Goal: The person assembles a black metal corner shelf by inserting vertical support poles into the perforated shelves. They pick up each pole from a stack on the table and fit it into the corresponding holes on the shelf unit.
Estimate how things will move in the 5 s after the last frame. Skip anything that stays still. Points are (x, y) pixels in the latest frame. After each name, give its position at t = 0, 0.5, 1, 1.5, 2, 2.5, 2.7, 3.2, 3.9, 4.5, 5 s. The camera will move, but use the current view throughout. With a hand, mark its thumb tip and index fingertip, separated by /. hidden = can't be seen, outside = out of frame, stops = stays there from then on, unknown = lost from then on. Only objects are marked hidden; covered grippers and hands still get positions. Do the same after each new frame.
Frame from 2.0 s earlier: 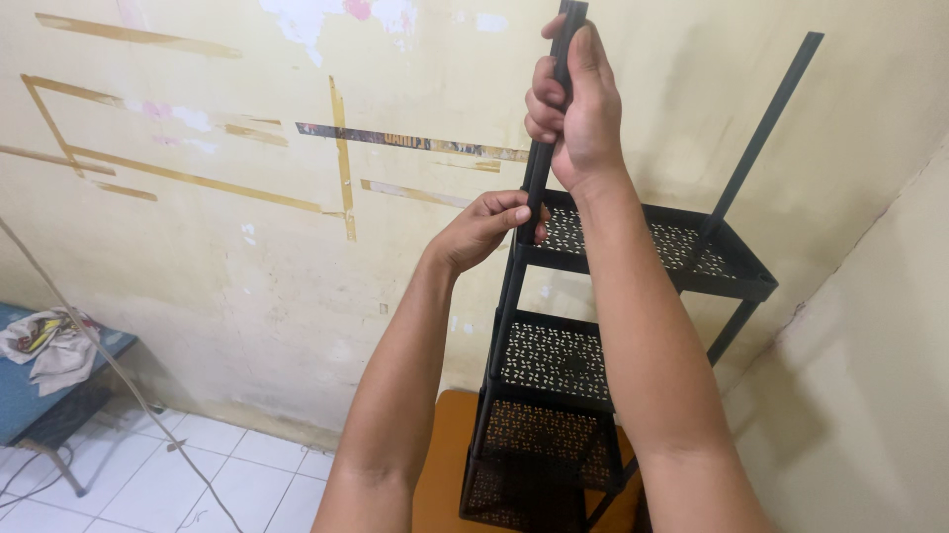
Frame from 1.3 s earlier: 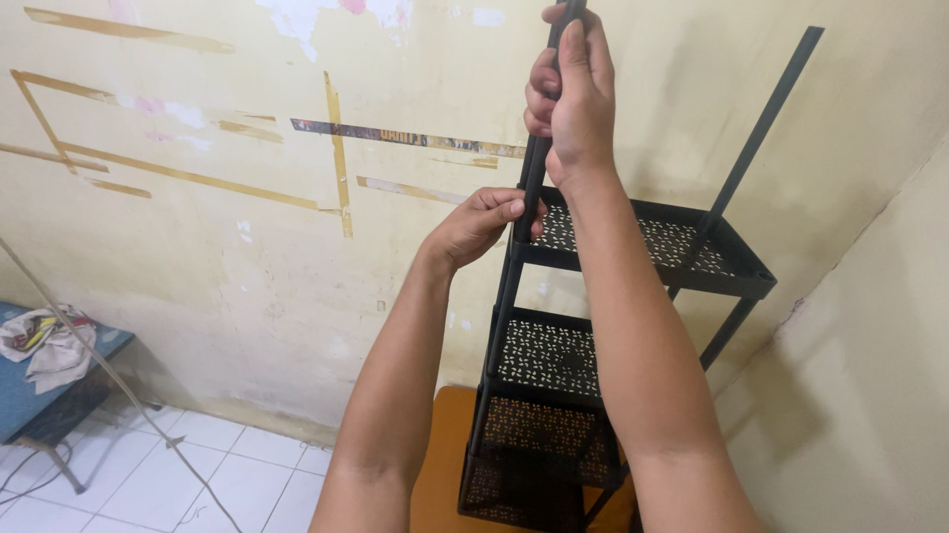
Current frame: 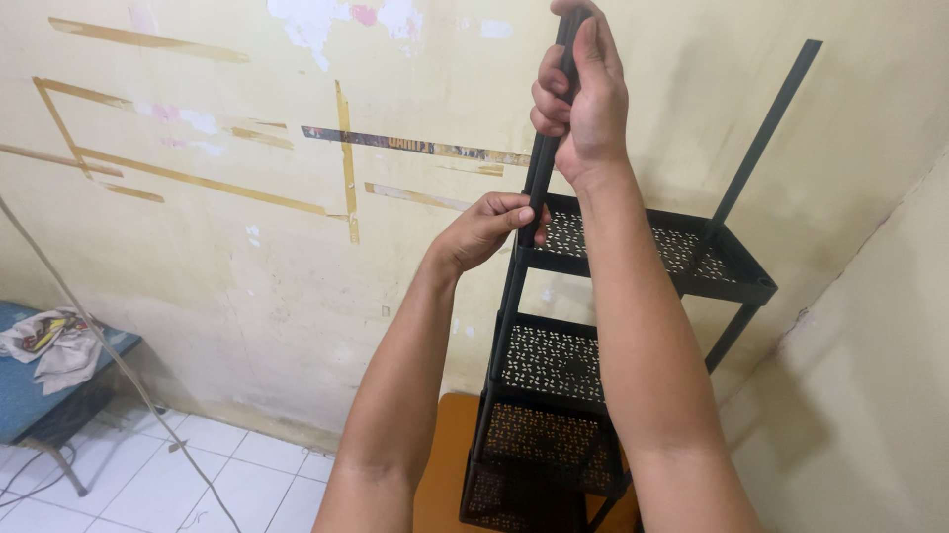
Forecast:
left hand: (534, 211)/(546, 222) (531, 198)/(564, 213) (529, 206)/(544, 227) (527, 200)/(559, 214) (527, 207)/(542, 225) (530, 200)/(562, 207) (531, 204)/(554, 220) (530, 206)/(545, 221) (530, 205)/(547, 218) (531, 198)/(561, 202) (528, 208)/(545, 221)
right hand: (597, 21)/(556, 8) (581, 35)/(564, 10) (592, 27)/(548, 24) (577, 46)/(551, 32) (589, 46)/(550, 47) (576, 40)/(552, 26) (578, 26)/(553, 29) (594, 22)/(559, 36) (575, 55)/(548, 50) (571, 38)/(551, 36) (586, 20)/(557, 31)

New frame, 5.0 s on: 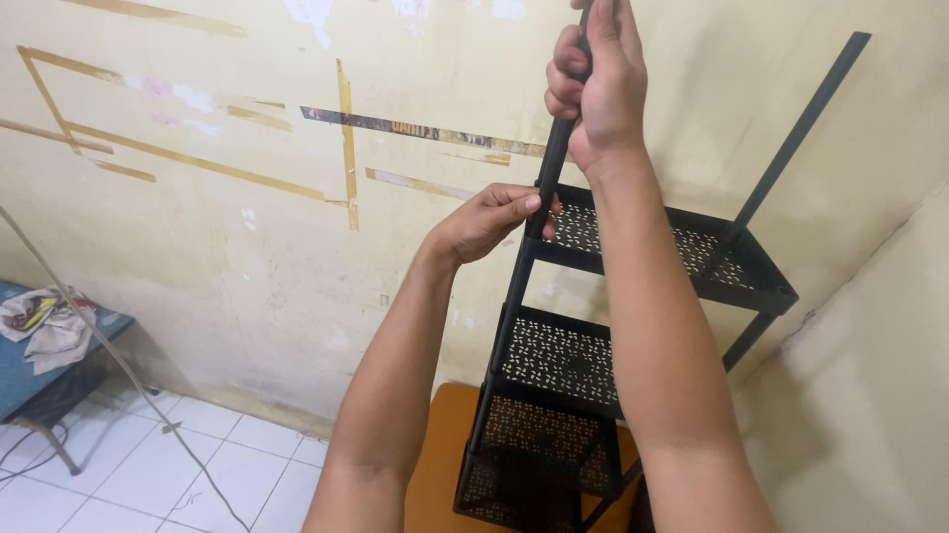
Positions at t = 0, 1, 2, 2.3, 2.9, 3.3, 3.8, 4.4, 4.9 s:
black support pole: (565, 116) (562, 118) (564, 113) (564, 112) (549, 107) (548, 108) (563, 140) stops
left hand: (538, 200)/(556, 215) (542, 203)/(556, 215) (544, 206)/(555, 198) (543, 203)/(552, 200) (538, 185)/(548, 200) (535, 174)/(540, 203) (627, 218)/(623, 195) (820, 449)/(838, 438) (827, 506)/(835, 495)
right hand: outside/(579, 10) (621, 7)/(587, 24) (569, 72)/(559, 48) (559, 97)/(555, 64) (554, 165)/(556, 124) (652, 170)/(637, 138) (788, 220)/(771, 197) (904, 372)/(890, 355) (871, 477)/(858, 460)

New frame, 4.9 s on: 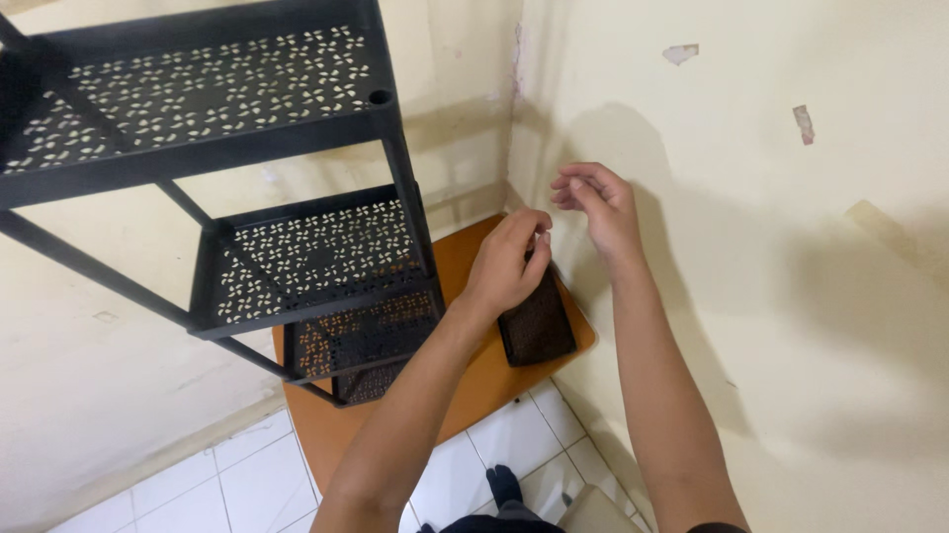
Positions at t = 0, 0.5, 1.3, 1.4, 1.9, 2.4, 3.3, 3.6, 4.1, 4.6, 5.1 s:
black support pole: hidden hidden (487, 269) (487, 269) (487, 269) (482, 272) (515, 252) (522, 258) (550, 224) (541, 132) (394, 13)
left hand: (545, 239)/(545, 227) (523, 278)/(523, 264) (494, 315)/(496, 301) (492, 318)/(493, 303) (482, 338)/(487, 324) (490, 348)/(486, 329) (493, 318)/(493, 310) (508, 326)/(507, 312) (540, 276)/(554, 271) (540, 209)/(553, 208) (422, 115)/(417, 83)
right hand: (574, 182)/(562, 173) (549, 254)/(539, 250) (520, 308)/(513, 304) (519, 308)/(511, 303) (496, 316)/(491, 307) (483, 320)/(487, 312) (501, 295)/(505, 290) (519, 256)/(528, 237) (546, 197)/(569, 142) (545, 60)/(550, 8) outside

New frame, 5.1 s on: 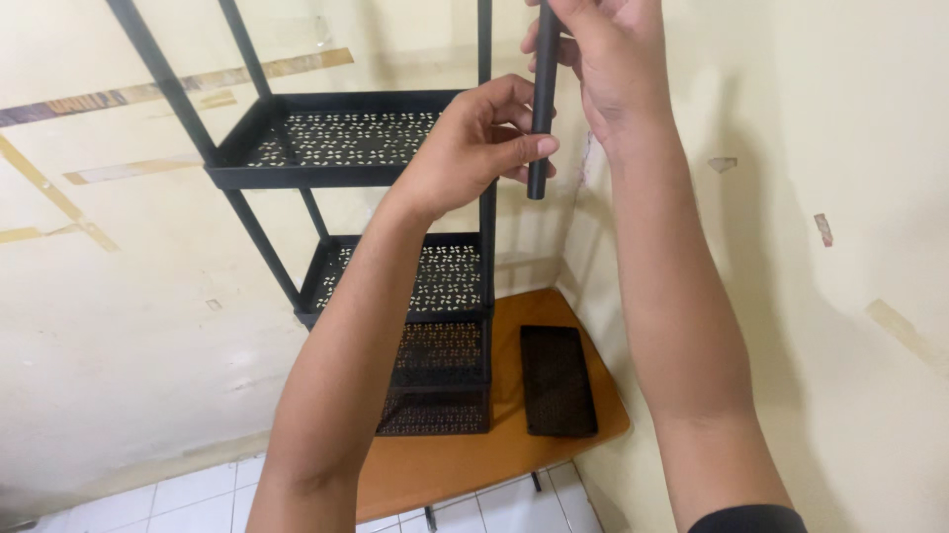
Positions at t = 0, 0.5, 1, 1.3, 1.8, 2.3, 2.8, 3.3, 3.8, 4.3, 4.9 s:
black support pole: (546, 67) (494, 5) (489, 4) (481, 6) (446, 29) (446, 14) (454, 21) (453, 29) (458, 33) (457, 27) (456, 26)
left hand: (551, 140)/(550, 118) (497, 92)/(505, 80) (494, 117)/(505, 109) (488, 122)/(498, 118) (455, 136)/(475, 125) (458, 134)/(470, 130) (462, 131)/(484, 107) (459, 131)/(475, 129) (462, 131)/(489, 104) (462, 132)/(482, 126) (459, 131)/(486, 126)

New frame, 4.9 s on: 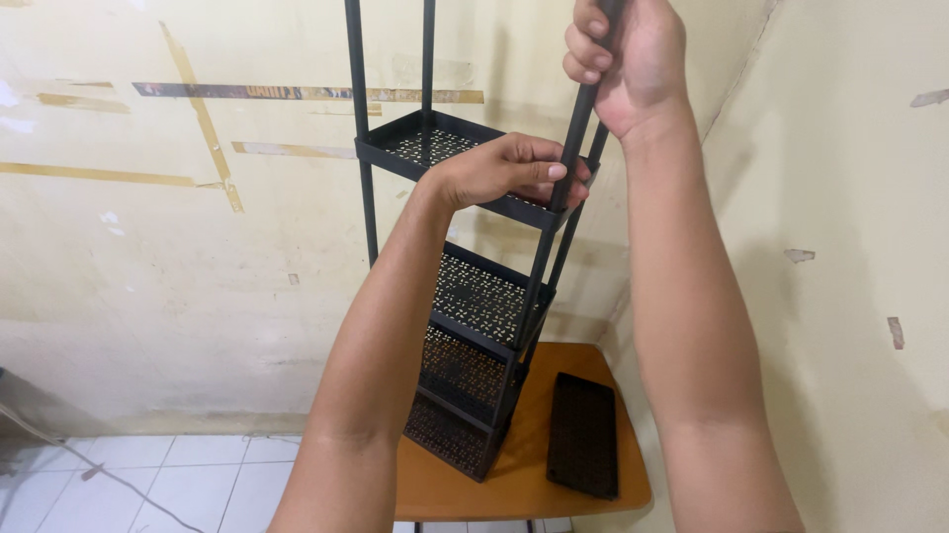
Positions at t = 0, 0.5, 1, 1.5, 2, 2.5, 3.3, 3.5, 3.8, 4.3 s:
right hand: outside/(605, 4) outside/(613, 19) outside/(598, 12) outside/(604, 26) (606, 12)/outside (617, 1)/(591, 10) outside/(602, 15) outside/(604, 14) outside/(606, 6) outside/(606, 4)

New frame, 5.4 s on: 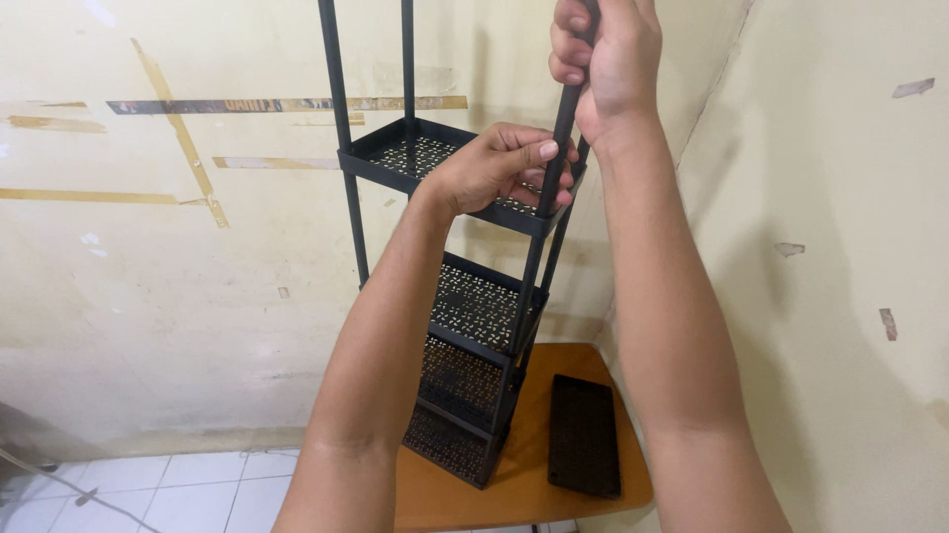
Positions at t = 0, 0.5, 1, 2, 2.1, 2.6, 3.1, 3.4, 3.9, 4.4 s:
left hand: (555, 143)/(573, 158) (548, 141)/(585, 147) (553, 149)/(574, 164) (555, 159)/(575, 164) (555, 160)/(575, 164) (552, 155)/(583, 152) (551, 161)/(572, 165) stops
right hand: outside/(591, 3) outside outside/(581, 9) outside/(582, 3) outside/(585, 8) outside outside outside/(583, 0) outside outside/(578, 7)

